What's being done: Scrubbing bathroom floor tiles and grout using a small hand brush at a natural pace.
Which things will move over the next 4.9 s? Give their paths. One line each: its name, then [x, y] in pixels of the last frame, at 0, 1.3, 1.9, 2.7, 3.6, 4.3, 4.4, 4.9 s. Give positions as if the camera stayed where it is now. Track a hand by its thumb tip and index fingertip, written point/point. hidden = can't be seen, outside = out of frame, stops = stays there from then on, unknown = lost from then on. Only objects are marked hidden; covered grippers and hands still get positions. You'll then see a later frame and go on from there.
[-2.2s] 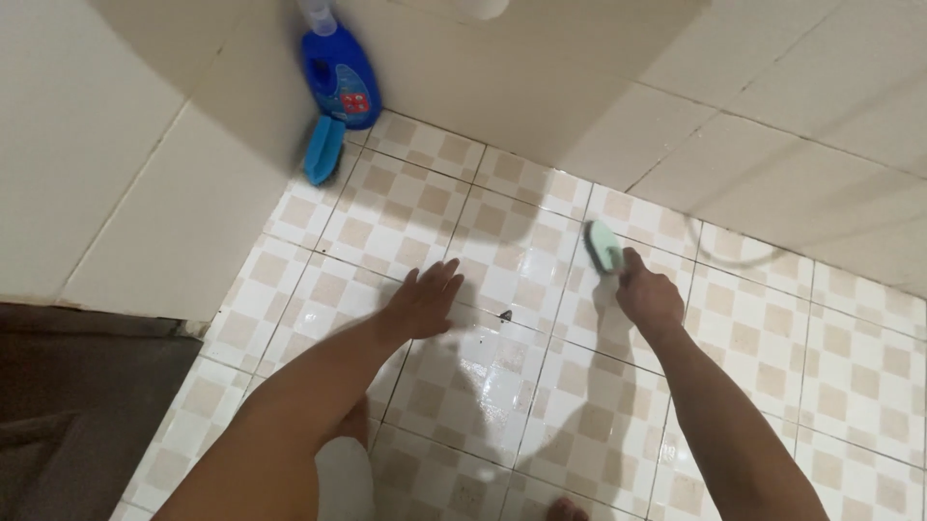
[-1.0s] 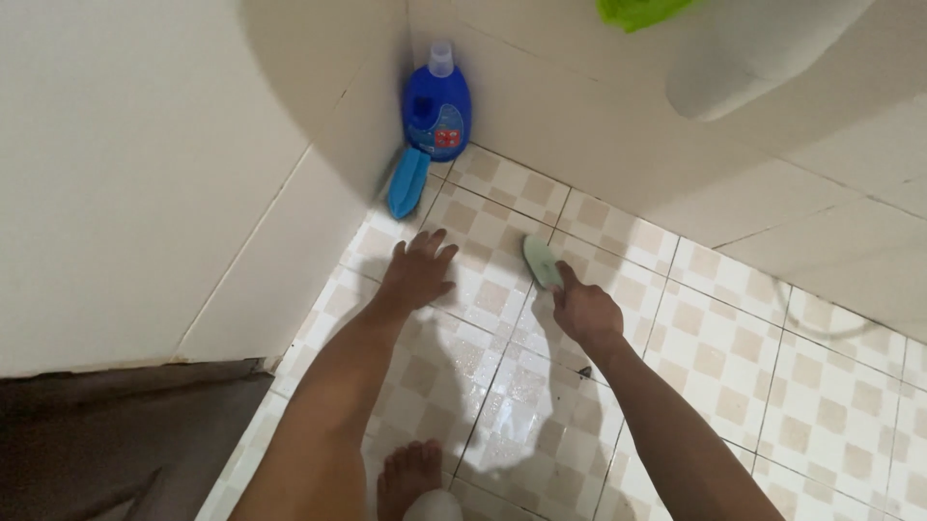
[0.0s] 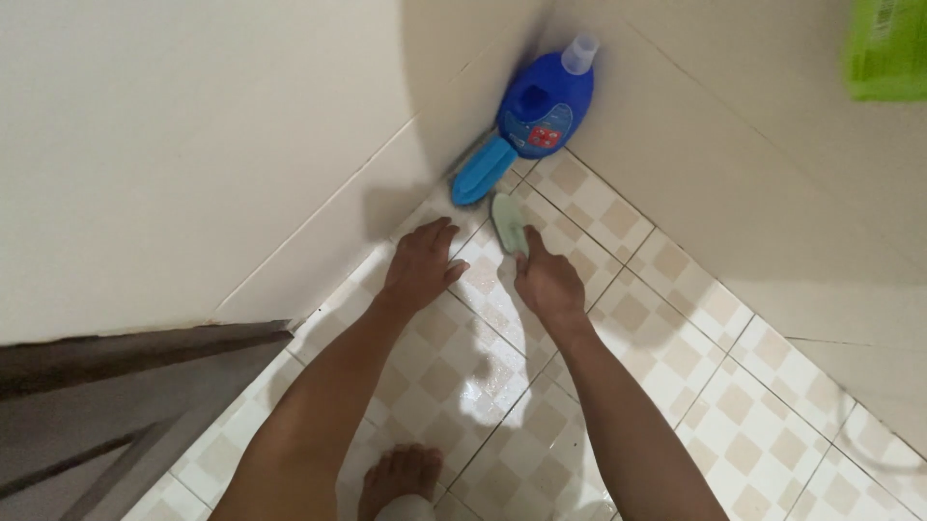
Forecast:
pale green scrub brush with handle: [510, 226] [634, 366] [593, 400] [546, 318] [468, 234] [405, 258] [429, 228] [458, 219]
blue scrub brush: [482, 171] [482, 171] [482, 171] [482, 171] [482, 171] [482, 171] [478, 215] [525, 185]
left hand: [464, 262]/[456, 228] [476, 380]/[467, 334] [483, 382]/[472, 331] [432, 350]/[430, 308] [442, 250]/[423, 228] [413, 305]/[372, 264] [403, 308]/[362, 272] [408, 326]/[366, 289]
right hand: [518, 254]/[526, 229] [647, 408]/[654, 399] [598, 443]/[609, 435] [548, 354]/[561, 352] [469, 264]/[489, 260] [418, 295]/[435, 282] [442, 265]/[462, 256] [469, 249]/[496, 234]

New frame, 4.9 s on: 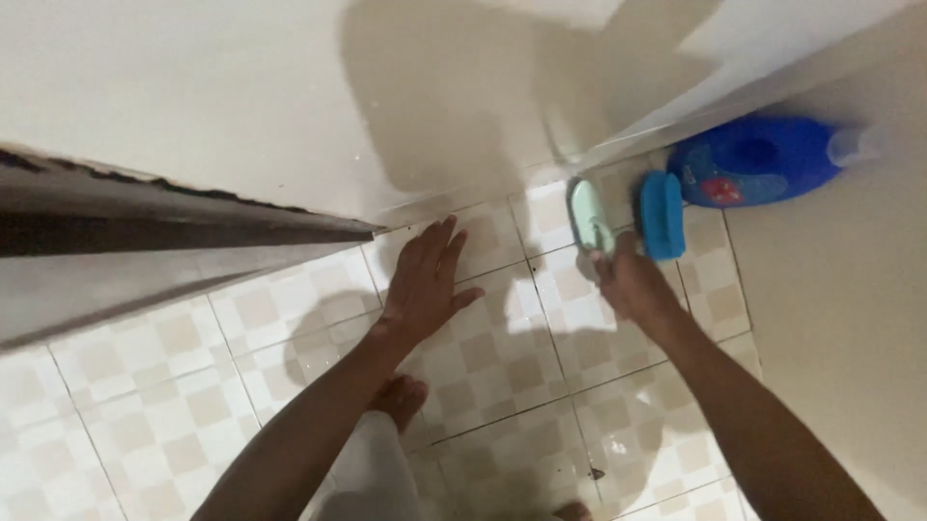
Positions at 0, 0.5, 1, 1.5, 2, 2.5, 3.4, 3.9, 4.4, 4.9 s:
pale green scrub brush with handle: [589, 219] [536, 229] [437, 261] [495, 244] [436, 268] [387, 324] [346, 418] [632, 350] [599, 334] [397, 398]
left hand: [482, 288]/[464, 231] [460, 331]/[438, 267] [400, 405]/[357, 345] [320, 450]/[269, 405] [324, 452]/[290, 396] [305, 506]/[255, 466] outside/[254, 476] [409, 476]/[398, 413] [413, 456]/[399, 393] [341, 483]/[296, 419]
right hand: [586, 255]/[614, 252] [549, 270]/[561, 258] [444, 297]/[461, 284] [510, 269]/[532, 261] [440, 301]/[468, 284] [399, 349]/[433, 329] [360, 442]/[390, 421] [644, 378]/[663, 370] [606, 362]/[617, 357] [412, 427]/[435, 397]

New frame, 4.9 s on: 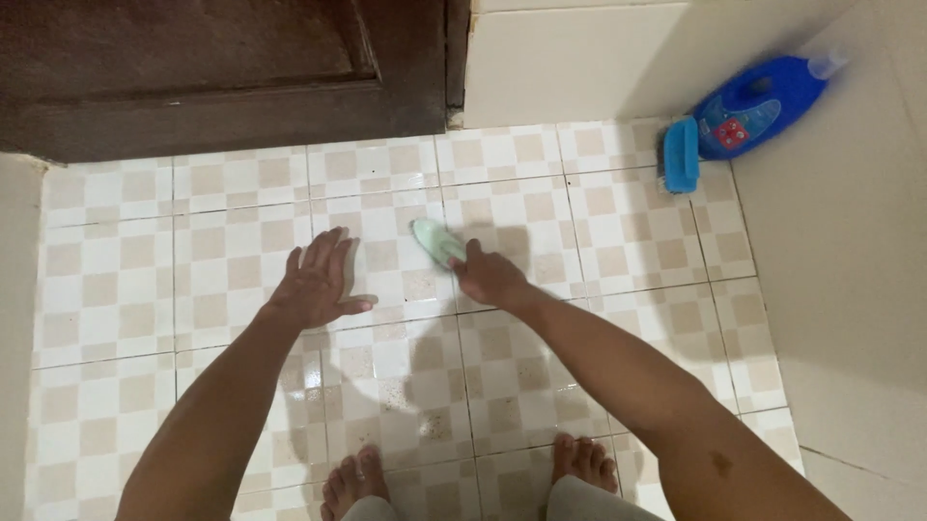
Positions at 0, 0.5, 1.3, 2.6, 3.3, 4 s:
pale green scrub brush with handle: [439, 243] [649, 219] [440, 245] [527, 222] [601, 254] [571, 252]
left hand: [374, 306]/[349, 244] [365, 285]/[342, 233] [377, 288]/[355, 233] [394, 321]/[380, 274] [398, 331]/[388, 286] [425, 329]/[414, 272]
right hand: [449, 263]/[468, 261] [662, 235]/[672, 250] [456, 263]/[475, 258] [523, 263]/[538, 255] [609, 274]/[611, 283] [579, 275]/[589, 279]

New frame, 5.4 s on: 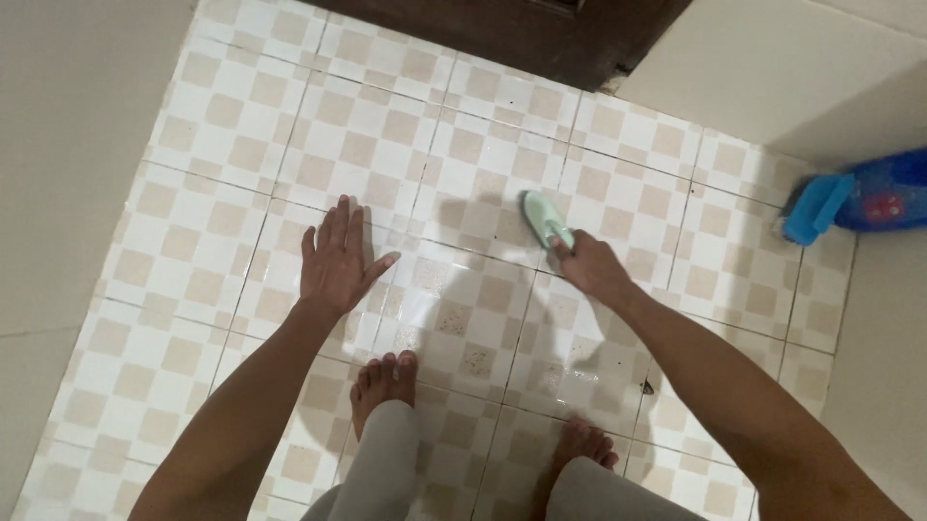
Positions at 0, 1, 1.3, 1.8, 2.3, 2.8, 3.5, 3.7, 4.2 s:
pale green scrub brush with handle: [546, 221] [588, 167] [571, 167] [462, 162] [545, 133] [404, 136] [452, 62] [381, 59] [473, 72]
left hand: [393, 256]/[359, 212] [380, 255]/[344, 214] [405, 222]/[372, 180] [408, 193]/[379, 153] [392, 167]/[359, 136] [365, 144]/[333, 120] [258, 161]/[227, 121] [265, 122]/[234, 82] [336, 138]/[317, 104]
right hand: [549, 241]/[562, 245] [594, 186]/[609, 198] [576, 182]/[585, 200] [462, 177]/[487, 188] [546, 146]/[563, 168] [407, 150]/[435, 164] [451, 79]/[471, 84] [383, 80]/[401, 82] [480, 84]/[498, 90]

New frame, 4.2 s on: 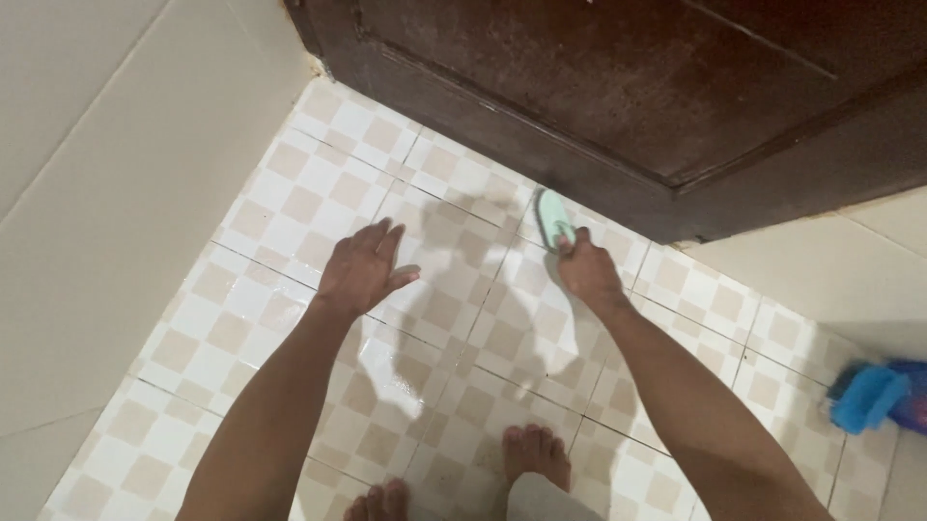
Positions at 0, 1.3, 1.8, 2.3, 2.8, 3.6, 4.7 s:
pale green scrub brush with handle: [555, 221] [473, 199] [424, 233] [487, 201] [389, 138] [259, 221] [299, 199]
left hand: [415, 270]/[399, 229] [430, 270]/[426, 273] [343, 255]/[333, 253] [327, 276]/[309, 240] [317, 228]/[290, 187] [272, 270]/[224, 237] [283, 298]/[230, 267]
right hand: [562, 238]/[575, 240] [481, 220]/[495, 215] [429, 257]/[443, 248] [498, 229]/[513, 218] [395, 158]/[419, 155] [270, 236]/[294, 235] [312, 201]/[332, 204]

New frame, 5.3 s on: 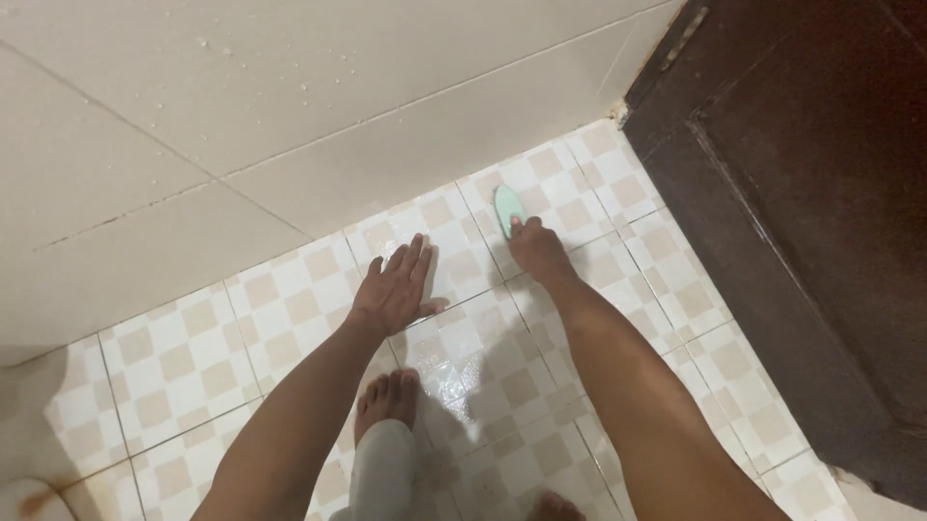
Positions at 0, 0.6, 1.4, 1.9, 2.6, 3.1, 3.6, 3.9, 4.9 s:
pale green scrub brush with handle: [510, 211] [351, 268] [519, 188] [347, 255] [481, 251] [469, 292] [514, 311] [571, 338] [611, 313]
left hand: [445, 306]/[429, 252] [353, 345]/[322, 300] [357, 343]/[336, 294] [343, 339]/[322, 293] [410, 303]/[401, 257] [427, 326]/[423, 277] [463, 334]/[461, 283] [481, 353]/[488, 304] [423, 320]/[426, 275]
right hand: [518, 216]/[528, 236] [360, 274]/[383, 279] [526, 193]/[542, 211] [357, 267]/[381, 271] [485, 264]/[506, 273] [469, 305]/[489, 311] [520, 344]/[525, 316] [568, 372]/[582, 345] [610, 340]/[619, 316]

